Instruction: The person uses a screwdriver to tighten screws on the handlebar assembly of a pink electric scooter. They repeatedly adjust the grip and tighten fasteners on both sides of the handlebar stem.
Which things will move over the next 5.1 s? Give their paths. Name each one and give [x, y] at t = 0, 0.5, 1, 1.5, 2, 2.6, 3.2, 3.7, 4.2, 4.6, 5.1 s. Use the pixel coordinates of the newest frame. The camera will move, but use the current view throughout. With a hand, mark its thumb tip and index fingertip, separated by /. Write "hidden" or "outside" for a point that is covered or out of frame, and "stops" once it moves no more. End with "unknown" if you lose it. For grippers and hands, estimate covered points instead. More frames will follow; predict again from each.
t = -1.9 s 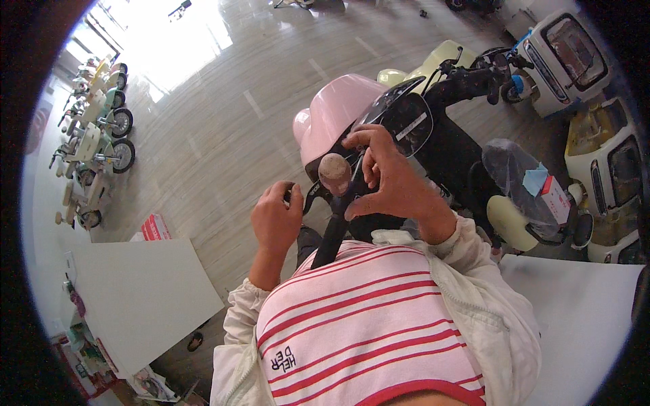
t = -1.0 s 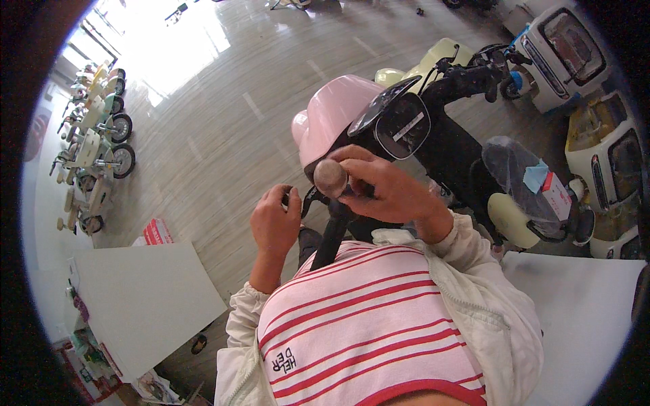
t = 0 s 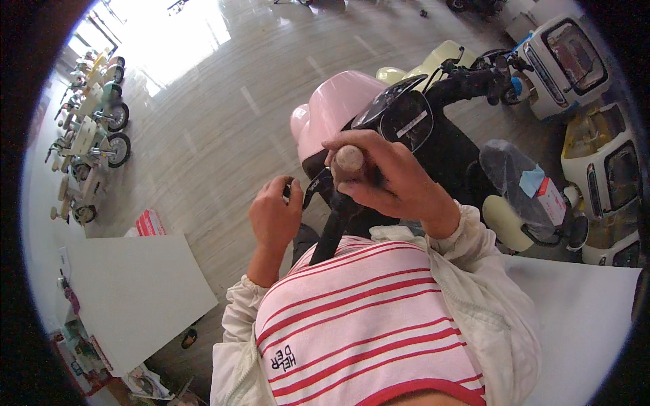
brown-handled screwdriver: [347, 164] [338, 163] [377, 160] [339, 167] [336, 166] [442, 137] [432, 133] [446, 136] [380, 164] [377, 157] [460, 138]
right hand: [346, 186]/[332, 142] [336, 186]/[326, 148] [359, 183]/[359, 131] [335, 186]/[330, 147] [327, 191]/[330, 152] [430, 161]/[438, 89] [431, 138]/[442, 100] [427, 133]/[443, 113] [374, 167]/[374, 147] [369, 161]/[368, 147] [437, 130]/[429, 125]

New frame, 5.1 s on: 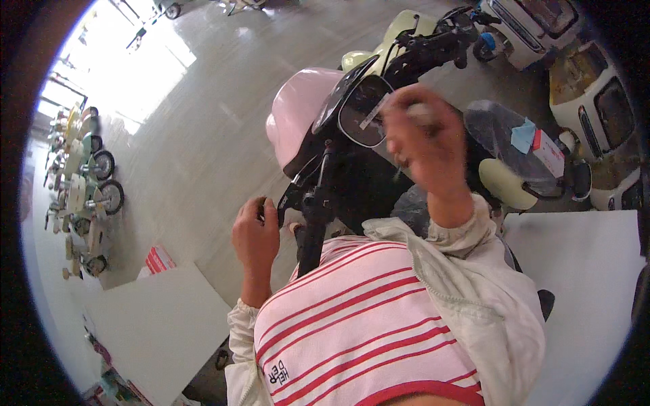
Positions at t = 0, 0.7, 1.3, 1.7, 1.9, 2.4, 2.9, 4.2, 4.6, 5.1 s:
brown-handled screwdriver: [416, 122] [339, 168] [275, 194] [266, 201] [261, 202] [282, 201] [287, 189] [282, 203] [271, 210] [277, 204]
right hand: [386, 121]/[379, 115] [321, 192]/[309, 170] [248, 215]/[259, 202] [242, 230]/[257, 212] [242, 223]/[255, 207] [295, 227]/[266, 198] [311, 195]/[275, 175] [297, 204]/[283, 167] [296, 200]/[253, 171] [306, 190]/[298, 143]

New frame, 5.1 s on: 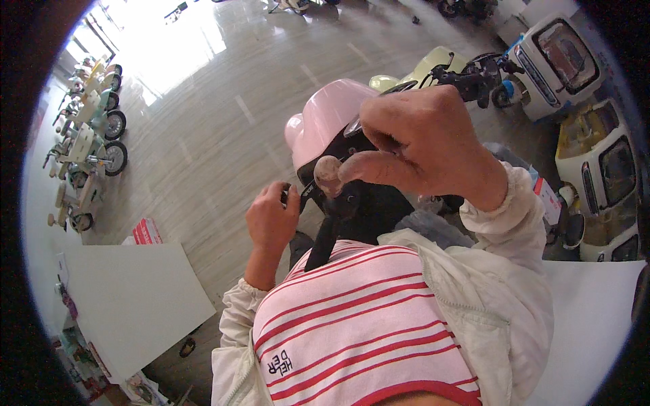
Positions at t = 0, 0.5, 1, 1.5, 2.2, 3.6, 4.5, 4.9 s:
right hand: [357, 170]/[362, 128] [357, 157]/[350, 117] [348, 140]/[376, 123] [341, 158]/[356, 120] [352, 194]/[316, 142] [355, 168]/[345, 123] [339, 184]/[349, 153] [340, 188]/[327, 146]

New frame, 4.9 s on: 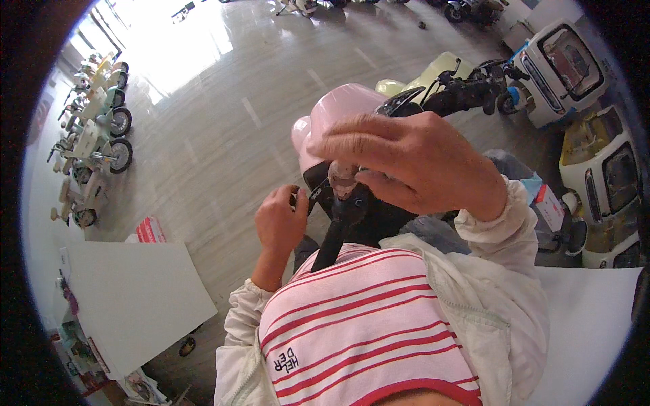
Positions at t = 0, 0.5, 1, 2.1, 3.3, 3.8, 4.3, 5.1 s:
brown-handled screwdriver: [342, 178] [339, 183] [342, 174] [341, 178] [450, 182] [411, 185] [383, 173] [341, 173]
right hand: [350, 192]/[338, 151] [351, 192]/[339, 149] [367, 173]/[343, 145] [340, 201]/[323, 167] [469, 184]/[481, 148] [413, 197]/[430, 152] [361, 189]/[379, 141] [327, 187]/[334, 152]

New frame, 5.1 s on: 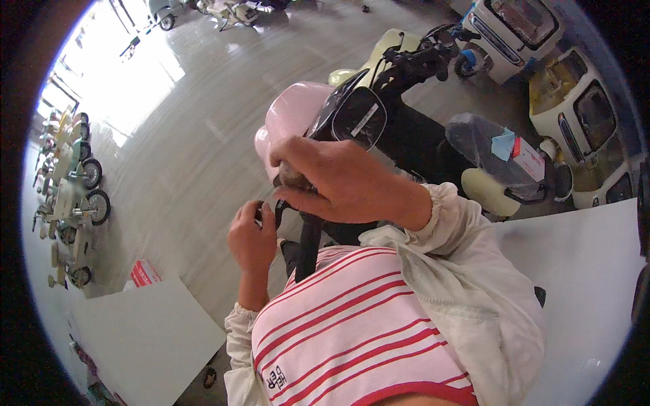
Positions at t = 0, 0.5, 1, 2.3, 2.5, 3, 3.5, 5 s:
brown-handled screwdriver: [292, 177] [290, 175] [285, 178] [280, 180] [281, 179] [278, 182] [274, 184] [282, 199]
right hand: [283, 194]/[280, 158] [282, 192]/[280, 158] [274, 193]/[279, 160] [270, 195]/[279, 163] [270, 197]/[278, 163] [271, 198]/[274, 164] [268, 200]/[268, 163] [299, 185]/[271, 156]

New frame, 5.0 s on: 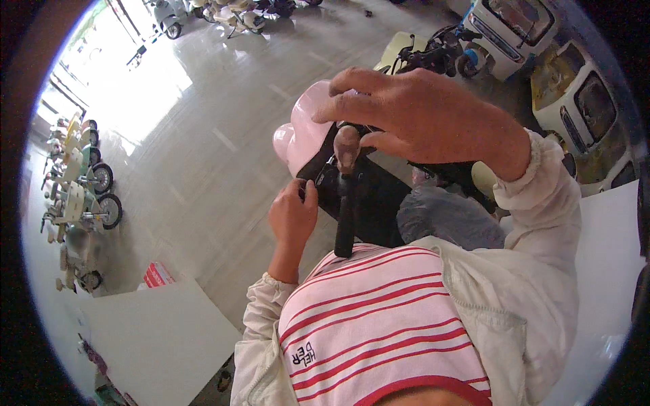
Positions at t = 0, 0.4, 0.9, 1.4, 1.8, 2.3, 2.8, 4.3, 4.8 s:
right hand: [361, 136]/[339, 113] [341, 98]/[390, 94] [370, 141]/[350, 115] [365, 136]/[356, 131] [354, 138]/[363, 118] [357, 147]/[359, 123] [357, 151]/[370, 119] [345, 157]/[353, 125] [358, 155]/[349, 130]

